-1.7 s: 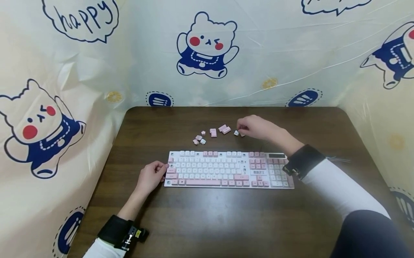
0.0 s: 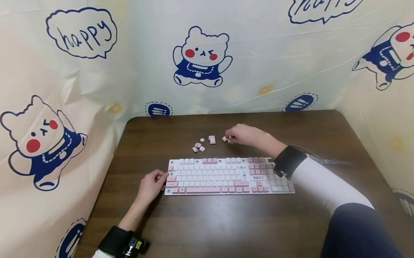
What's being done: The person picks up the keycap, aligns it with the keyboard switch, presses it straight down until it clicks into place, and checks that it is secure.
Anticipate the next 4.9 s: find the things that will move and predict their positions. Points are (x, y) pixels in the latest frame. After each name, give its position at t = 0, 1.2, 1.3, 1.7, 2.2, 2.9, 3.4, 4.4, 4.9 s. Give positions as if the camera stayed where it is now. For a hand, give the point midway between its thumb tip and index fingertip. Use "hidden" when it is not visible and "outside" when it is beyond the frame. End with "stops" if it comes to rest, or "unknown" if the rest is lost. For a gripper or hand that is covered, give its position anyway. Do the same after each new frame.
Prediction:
long pink keycap: (227, 136) (280, 159) (284, 161) (290, 170) stops
right hand: (222, 141) (273, 162) (276, 164) (285, 172) stops

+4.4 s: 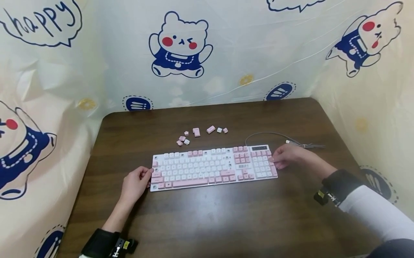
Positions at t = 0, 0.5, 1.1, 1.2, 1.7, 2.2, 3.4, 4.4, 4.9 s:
small white keycap: (219, 130) (219, 130) (219, 130) (219, 130) (219, 130) (219, 130) (218, 132) (228, 149) (228, 150)
right hand: (265, 162) (266, 162) (266, 162) (265, 161) (263, 150) (233, 134) (212, 134) (223, 150) (223, 151)

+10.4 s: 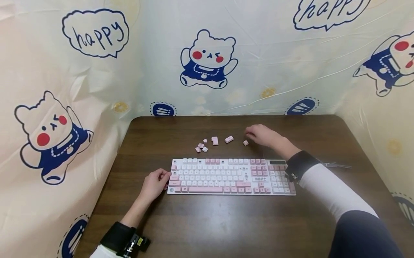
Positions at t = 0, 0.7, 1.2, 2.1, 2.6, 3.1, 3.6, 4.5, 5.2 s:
small pink keycap: (246, 143) (244, 143) (241, 145) (223, 158) stops
right hand: (240, 138) (238, 144) (234, 146) (217, 160) (215, 162) (216, 161) (216, 162) (215, 158) (216, 162)

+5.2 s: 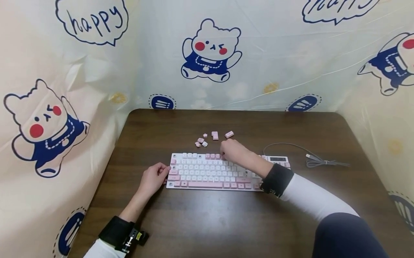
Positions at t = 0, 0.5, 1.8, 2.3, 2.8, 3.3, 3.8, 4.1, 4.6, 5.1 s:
long pink keycap: (229, 134) (229, 134) (230, 136) (230, 136) (233, 138) (239, 145) (249, 152) (252, 156) (250, 160) (246, 164)
right hand: (217, 158) (216, 158) (222, 139) (222, 136) (227, 139) (232, 146) (241, 154) (243, 159) (242, 164) (237, 165)

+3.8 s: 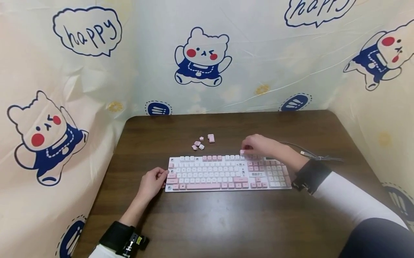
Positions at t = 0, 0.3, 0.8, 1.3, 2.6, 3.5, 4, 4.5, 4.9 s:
long pink keycap: (244, 152) (247, 156) (246, 160) (242, 164) stops
right hand: (236, 154) (239, 159) (238, 163) (232, 165) (233, 164) (231, 165) (231, 165) (230, 165) (230, 156)

